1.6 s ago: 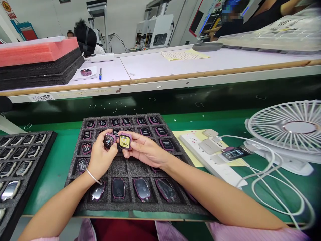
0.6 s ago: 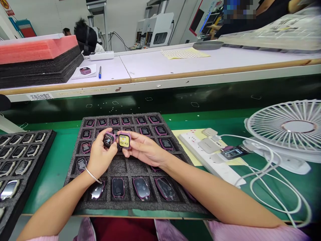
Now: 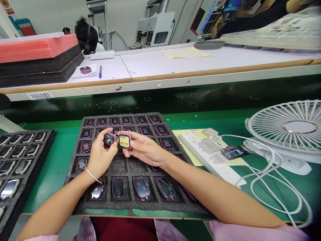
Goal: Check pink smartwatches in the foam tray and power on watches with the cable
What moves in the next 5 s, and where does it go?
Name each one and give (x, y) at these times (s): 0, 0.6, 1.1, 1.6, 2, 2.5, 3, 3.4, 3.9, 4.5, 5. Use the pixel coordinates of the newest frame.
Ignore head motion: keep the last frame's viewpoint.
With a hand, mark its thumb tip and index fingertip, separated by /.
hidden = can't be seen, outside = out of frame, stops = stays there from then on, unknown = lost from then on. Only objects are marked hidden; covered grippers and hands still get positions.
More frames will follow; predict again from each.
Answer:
pink smartwatch: (109, 139) (109, 137) (115, 139) (116, 140) (116, 139) (116, 140) (118, 142) (118, 141) (117, 141) (116, 139) (120, 150)
pink smartwatch: (124, 141) (125, 136) (128, 136) (129, 138) (129, 137) (129, 138) (130, 139) (130, 138) (129, 138) (128, 137) (145, 162)
left hand: (116, 142)/(113, 129) (116, 138)/(110, 126) (113, 134)/(114, 130) (116, 140)/(115, 133) (118, 142)/(115, 133) (118, 143)/(116, 133) (116, 137)/(117, 134) (117, 142)/(117, 134) (117, 141)/(116, 134) (118, 142)/(116, 131) unknown
right hand: (130, 143)/(119, 134) (129, 135)/(120, 129) (130, 134)/(125, 128) (128, 141)/(124, 132) (128, 141)/(124, 132) (128, 144)/(125, 132) (128, 135)/(125, 133) (127, 139)/(125, 133) (128, 141)/(124, 133) (128, 142)/(125, 131) (161, 168)/(131, 148)

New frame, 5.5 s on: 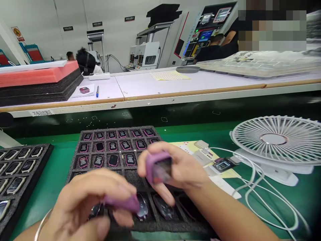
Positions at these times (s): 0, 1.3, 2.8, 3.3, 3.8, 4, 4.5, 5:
pink smartwatch: (123, 203) (112, 153) (112, 153) (112, 152) (112, 153) (112, 153) (113, 153) (112, 155)
pink smartwatch: (160, 168) (125, 150) stops
left hand: (108, 208)/(121, 188) (114, 159)/(112, 145) (115, 159)/(111, 145) (115, 162)/(112, 144) (118, 161)/(112, 145) (117, 161)/(112, 145) (114, 160)/(112, 146) (114, 159)/(113, 148)
right hand: (175, 172)/(142, 152) (127, 158)/(122, 144) (127, 158)/(122, 144) (127, 159)/(121, 143) (125, 159)/(121, 144) stops

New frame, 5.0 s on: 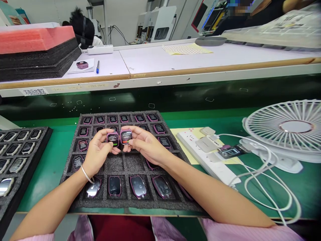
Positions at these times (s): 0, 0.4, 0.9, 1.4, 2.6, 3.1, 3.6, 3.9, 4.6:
pink smartwatch: (113, 139) (113, 140) (113, 141) (114, 141) hidden (102, 141) (106, 139) (108, 141) (110, 142)
pink smartwatch: (126, 137) (126, 136) (127, 138) (127, 138) (140, 164) (151, 183) (125, 138) stops
right hand: (127, 143)/(121, 130) (125, 141)/(121, 130) (125, 140)/(122, 131) (126, 143)/(122, 131) (151, 154)/(128, 156) (161, 166)/(138, 168) (126, 142)/(122, 131) (126, 149)/(121, 133) (126, 147)/(121, 133)

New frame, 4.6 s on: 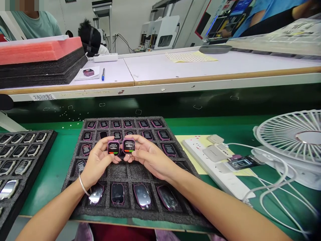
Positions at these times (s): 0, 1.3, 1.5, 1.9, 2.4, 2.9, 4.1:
pink smartwatch: (114, 148) (114, 147) (113, 147) (113, 147) (113, 148) (117, 150) (107, 113)
pink smartwatch: (129, 146) (128, 146) (128, 145) (128, 146) (129, 147) (131, 147) (124, 109)
left hand: (116, 155)/(114, 139) (116, 156)/(114, 137) (116, 157)/(114, 138) (119, 155)/(114, 138) (120, 154)/(115, 139) (117, 152)/(117, 140) (105, 118)/(107, 100)
right hand: (130, 154)/(125, 138) (129, 154)/(124, 138) (129, 153)/(124, 138) (128, 154)/(124, 138) (128, 154)/(124, 138) (128, 151)/(125, 140) (127, 97)/(120, 99)

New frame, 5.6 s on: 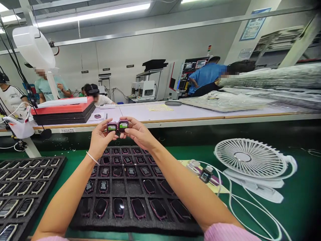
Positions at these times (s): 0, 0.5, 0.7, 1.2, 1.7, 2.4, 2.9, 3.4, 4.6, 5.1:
pink smartwatch: (112, 128) (113, 129) (114, 130) (114, 131) (114, 131) (116, 131) (118, 134) (117, 139) (117, 142) (118, 143)
pink smartwatch: (123, 125) (125, 127) (125, 128) (124, 129) (124, 129) (126, 130) (128, 132) (131, 137) (128, 141) (128, 142)
left hand: (118, 132)/(112, 119) (118, 133)/(113, 122) (117, 131)/(114, 122) (116, 132)/(114, 124) (114, 135)/(113, 124) (116, 135)/(115, 124) (118, 137)/(117, 127) (118, 143)/(117, 132) (120, 148)/(117, 136) (118, 148)/(118, 136)
right hand: (124, 130)/(121, 119) (125, 131)/(122, 122) (124, 129)/(122, 122) (123, 131)/(121, 123) (124, 134)/(121, 124) (125, 132)/(123, 124) (129, 139)/(125, 127) (131, 145)/(128, 133) (129, 148)/(126, 137) (129, 148)/(125, 137)

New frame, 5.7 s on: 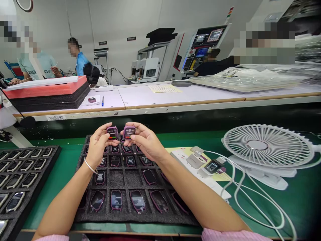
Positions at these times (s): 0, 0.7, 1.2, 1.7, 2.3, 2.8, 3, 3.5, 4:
pink smartwatch: (112, 133) (113, 136) (118, 162) (118, 176) (118, 178) stops
pink smartwatch: (129, 132) (130, 135) (136, 156) (134, 177) stops
pink smartwatch: (149, 177) (149, 177) (149, 177) (151, 178) (155, 180) (111, 145) (107, 141) (109, 144) (110, 145)
pink smartwatch: hidden hidden hidden hidden (167, 179) (129, 149) (113, 140) (117, 146) (118, 144)
left hand: (110, 134)/(112, 124) (116, 136)/(115, 128) (119, 170)/(118, 157) (124, 179)/(125, 168) (155, 185)/(151, 177) (118, 139)/(116, 142) (115, 142)/(112, 139) (114, 147)/(112, 139) (115, 147)/(113, 138)
right hand: (129, 136)/(126, 125) (127, 135)/(125, 130) (135, 167)/(129, 149) (138, 174)/(133, 161) (166, 179)/(168, 180) (133, 141)/(130, 141) (121, 138)/(119, 133) (124, 145)/(120, 140) (126, 147)/(120, 139)

